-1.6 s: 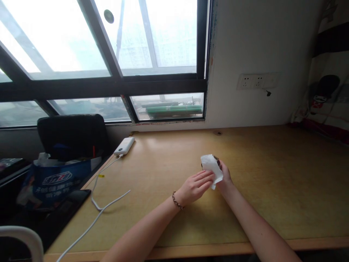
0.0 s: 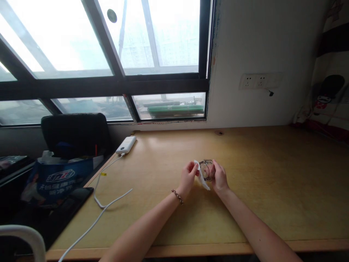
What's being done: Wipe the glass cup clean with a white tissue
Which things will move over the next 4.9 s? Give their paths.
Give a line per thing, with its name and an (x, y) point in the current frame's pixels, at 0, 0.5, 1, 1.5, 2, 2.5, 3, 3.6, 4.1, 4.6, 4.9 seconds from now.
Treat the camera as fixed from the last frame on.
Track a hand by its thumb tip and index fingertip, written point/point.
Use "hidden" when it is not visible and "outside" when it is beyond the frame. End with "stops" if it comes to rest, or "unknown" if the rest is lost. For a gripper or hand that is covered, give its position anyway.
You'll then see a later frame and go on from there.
faceted glass cup: (207, 170) (207, 168) (203, 173) (206, 169) (204, 175) (207, 176) (209, 166) (205, 173) (204, 176) (206, 170) (204, 168)
white tissue: (201, 177) (213, 187) (198, 177) (199, 180) (194, 178) (201, 177) (210, 175) (193, 177) (193, 178) (207, 183) (207, 180)
left hand: (199, 165)/(200, 169) (213, 184)/(212, 189) (197, 166)/(198, 168) (205, 170)/(209, 168) (199, 167)/(199, 166) (205, 170)/(204, 172) (210, 181)/(214, 182) (198, 165)/(197, 166) (200, 168)/(200, 168) (201, 169)/(204, 168) (201, 168)/(207, 165)
right hand: (214, 161)/(215, 171) (215, 160)/(215, 169) (206, 164)/(207, 175) (214, 160)/(216, 170) (208, 163)/(209, 170) (208, 163)/(209, 172) (215, 161)/(214, 164) (208, 163)/(207, 167) (206, 165)/(203, 168) (214, 161)/(212, 171) (208, 165)/(208, 175)

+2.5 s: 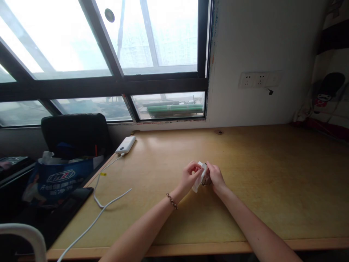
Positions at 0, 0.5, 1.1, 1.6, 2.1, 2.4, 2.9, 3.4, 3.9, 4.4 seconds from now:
faceted glass cup: (206, 175) (208, 165) (204, 173) (203, 176) (204, 170) (203, 167) (198, 165) (191, 163) stops
white tissue: (200, 176) (209, 175) (192, 177) (192, 178) (206, 183) (206, 179) (205, 173) (199, 167) (207, 167) (200, 161)
left hand: (204, 170)/(203, 172) (209, 180)/(213, 181) (196, 165)/(196, 165) (199, 167)/(199, 167) (200, 168)/(203, 167) (200, 168)/(206, 164) (195, 165)/(198, 160) (183, 160)/(196, 159) stops
right hand: (207, 162)/(208, 172) (214, 160)/(213, 164) (207, 162)/(206, 167) (205, 164)/(202, 167) (212, 160)/(211, 170) (207, 165)/(207, 174) (206, 160)/(201, 159) (203, 164)/(202, 157) (212, 161)/(210, 157) (203, 166)/(198, 164)

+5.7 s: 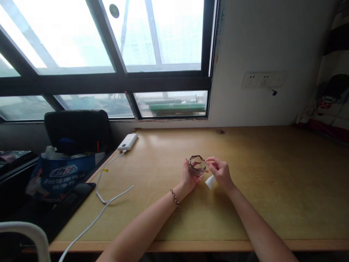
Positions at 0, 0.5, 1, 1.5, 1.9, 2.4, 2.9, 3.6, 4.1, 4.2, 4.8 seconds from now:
faceted glass cup: (197, 165) (214, 152) (248, 146) (249, 146) stops
white tissue: (210, 182) (220, 177) (258, 165) (262, 165) (244, 158) (207, 172) (208, 165) (206, 169) (209, 167) (209, 167) (207, 170)
left hand: (187, 160)/(202, 162) (188, 157)/(199, 159) (195, 160)/(203, 166) (199, 163)/(205, 169) (204, 168)/(207, 167) (203, 167)/(204, 167) (202, 166)/(205, 165) (198, 163)/(201, 165) (197, 163)/(199, 159) (198, 163)/(200, 158) (199, 166)/(203, 165)
right hand: (209, 165)/(206, 165) (213, 161)/(215, 157) (247, 151)/(251, 150) (251, 153)/(253, 151) (240, 141)/(241, 145) (210, 167)/(207, 165) (214, 162)/(211, 161) (217, 160)/(216, 158) (218, 165)/(217, 163) (218, 165)/(217, 164) (214, 166)/(217, 166)

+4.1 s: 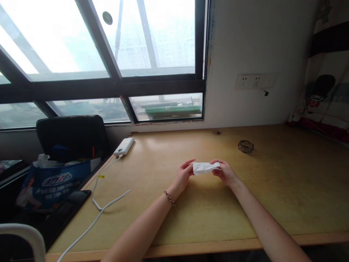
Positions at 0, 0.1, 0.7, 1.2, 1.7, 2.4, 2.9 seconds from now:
left hand: (194, 164)/(196, 160) (195, 165)/(197, 159) (196, 168)/(199, 166) (201, 172)/(200, 171) (199, 167)/(199, 172) (196, 165)/(198, 168) (198, 167)/(197, 171)
right hand: (214, 165)/(213, 164) (214, 166)/(213, 165) (210, 167)/(213, 167) (208, 170)/(207, 162) (208, 168)/(208, 171) (211, 165)/(212, 159) (217, 162)/(220, 159)

